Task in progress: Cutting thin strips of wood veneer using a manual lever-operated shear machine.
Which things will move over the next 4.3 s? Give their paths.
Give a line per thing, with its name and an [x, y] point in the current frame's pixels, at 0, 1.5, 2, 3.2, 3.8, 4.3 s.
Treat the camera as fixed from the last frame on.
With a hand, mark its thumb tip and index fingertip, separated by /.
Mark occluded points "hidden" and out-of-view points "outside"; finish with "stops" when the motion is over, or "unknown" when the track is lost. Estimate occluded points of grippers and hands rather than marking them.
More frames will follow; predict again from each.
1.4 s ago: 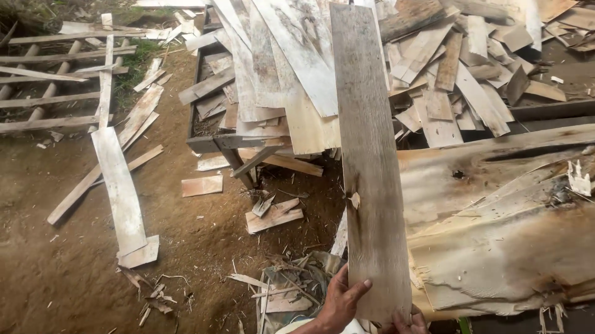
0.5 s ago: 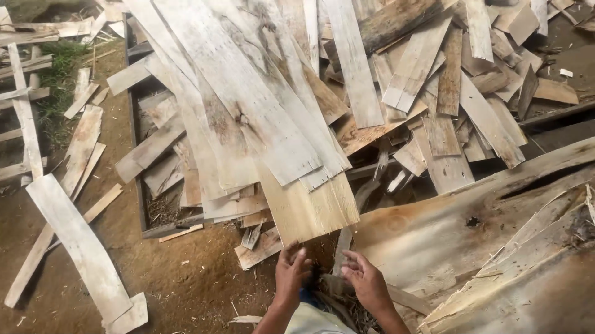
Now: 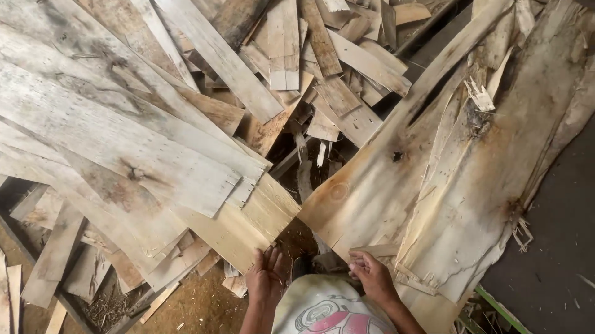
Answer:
long brown-stained veneer strip: hidden [519, 165] [478, 168] [450, 159] [436, 166] [443, 177]
ragged veneer sheet with a slit: hidden [578, 161] [520, 173] [507, 165] [516, 205] [522, 218]
left hand: [256, 256]/[263, 253] [509, 283]/[502, 269] [451, 254]/[447, 253] [416, 242]/[403, 241] [389, 241]/[387, 245] [383, 248]/[370, 244]
right hand: [350, 270]/[348, 259] [508, 267]/[496, 256] [467, 272]/[474, 273] [477, 257]/[479, 250] [476, 302]/[479, 307] [480, 323]/[476, 323]

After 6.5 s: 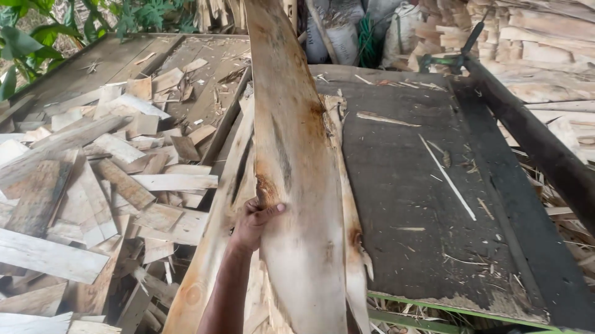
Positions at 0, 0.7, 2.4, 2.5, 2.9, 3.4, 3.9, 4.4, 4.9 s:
long brown-stained veneer strip: [296, 172] [466, 249] [532, 230] [531, 227] [544, 220] [530, 210] [528, 196] [517, 205] [521, 191]
green shear lever with blade: [532, 137] [532, 137] hidden [577, 195] outside outside [570, 201] [591, 197] [586, 194]
left hand: [282, 208]/[282, 201] [451, 288]/[449, 287] [540, 327]/[531, 323] [541, 322]/[525, 311] [557, 314]/[523, 294] [546, 294]/[518, 285] [543, 285]/[525, 276] [524, 296]/[491, 277] [540, 314]/[522, 286]

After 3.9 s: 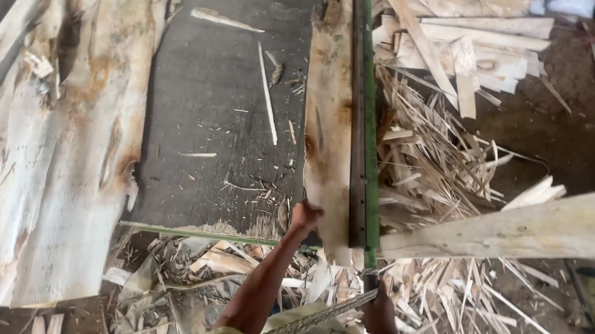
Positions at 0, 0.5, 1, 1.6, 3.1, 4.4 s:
long brown-stained veneer strip: [329, 125] [305, 135] [307, 120] [311, 150] [331, 158] [330, 147]
green shear lever with blade: [364, 130] [373, 126] [374, 123] [371, 122] [379, 128] [374, 134]
left hand: [322, 211]/[315, 204] [291, 223]/[272, 207] [301, 238]/[296, 214] [292, 261]/[293, 242] [311, 269]/[300, 237] [312, 246]/[304, 215]
right hand: [360, 295]/[375, 277] [375, 295]/[384, 280] [376, 293]/[383, 275] [374, 290]/[385, 273] [383, 302]/[392, 282] [372, 304]/[384, 285]

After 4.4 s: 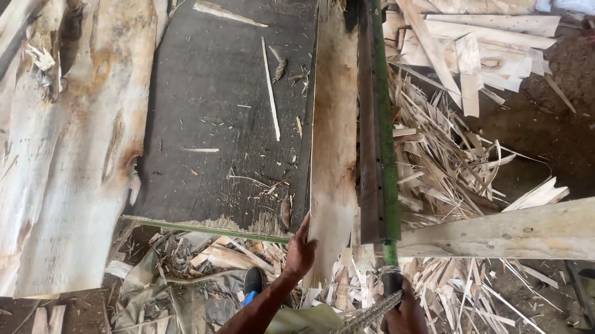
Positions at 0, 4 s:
long brown-stained veneer strip: [335, 139] [167, 145]
green shear lever with blade: [379, 125] [370, 117]
left hand: [317, 238]/[309, 207] [173, 151]/[172, 154]

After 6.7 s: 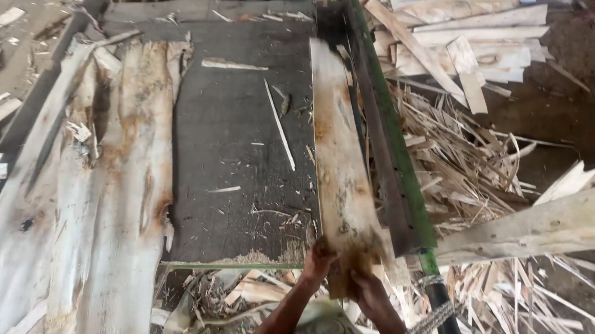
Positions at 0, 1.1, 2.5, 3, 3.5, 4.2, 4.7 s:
long brown-stained veneer strip: [342, 167] [342, 156] [281, 197] [267, 199] [187, 225] [208, 182] [210, 177]
green shear lever with blade: [390, 139] [380, 146] hidden hidden [387, 146] [382, 138] [389, 130]
left hand: [340, 247]/[332, 234] [345, 240]/[330, 219] [242, 284]/[229, 270] [243, 264]/[255, 265] [174, 251]/[177, 244] [220, 184]/[213, 185] [221, 181]/[216, 183]
right hand: [354, 272]/[349, 268] [412, 323]/[419, 294] unknown

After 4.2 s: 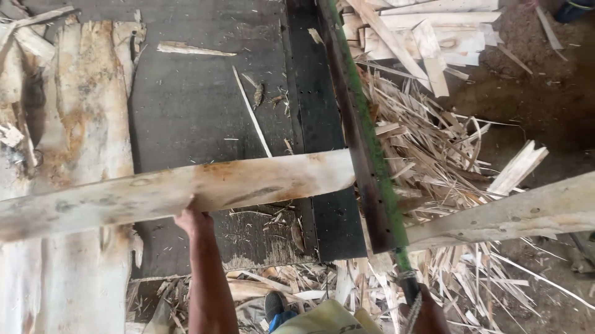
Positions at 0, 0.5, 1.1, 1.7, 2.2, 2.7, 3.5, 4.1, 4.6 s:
long brown-stained veneer strip: [177, 193] [179, 188] [171, 222] outside outside outside hidden hidden hidden
ragged veneer sheet with a slit: [93, 153] [93, 153] [93, 153] [93, 153] [93, 153] [93, 153] [93, 153] outside outside
green shear lever with blade: [363, 130] [374, 125] [363, 136] [355, 135] stops
left hand: [191, 194]/[182, 194] [192, 190]/[186, 192] [182, 219]/[178, 216] [203, 291]/[210, 283] [177, 328]/[173, 314] outside outside outside outside
right hand: [413, 292]/[410, 282] [418, 307]/[428, 287] [405, 307]/[413, 296] unknown

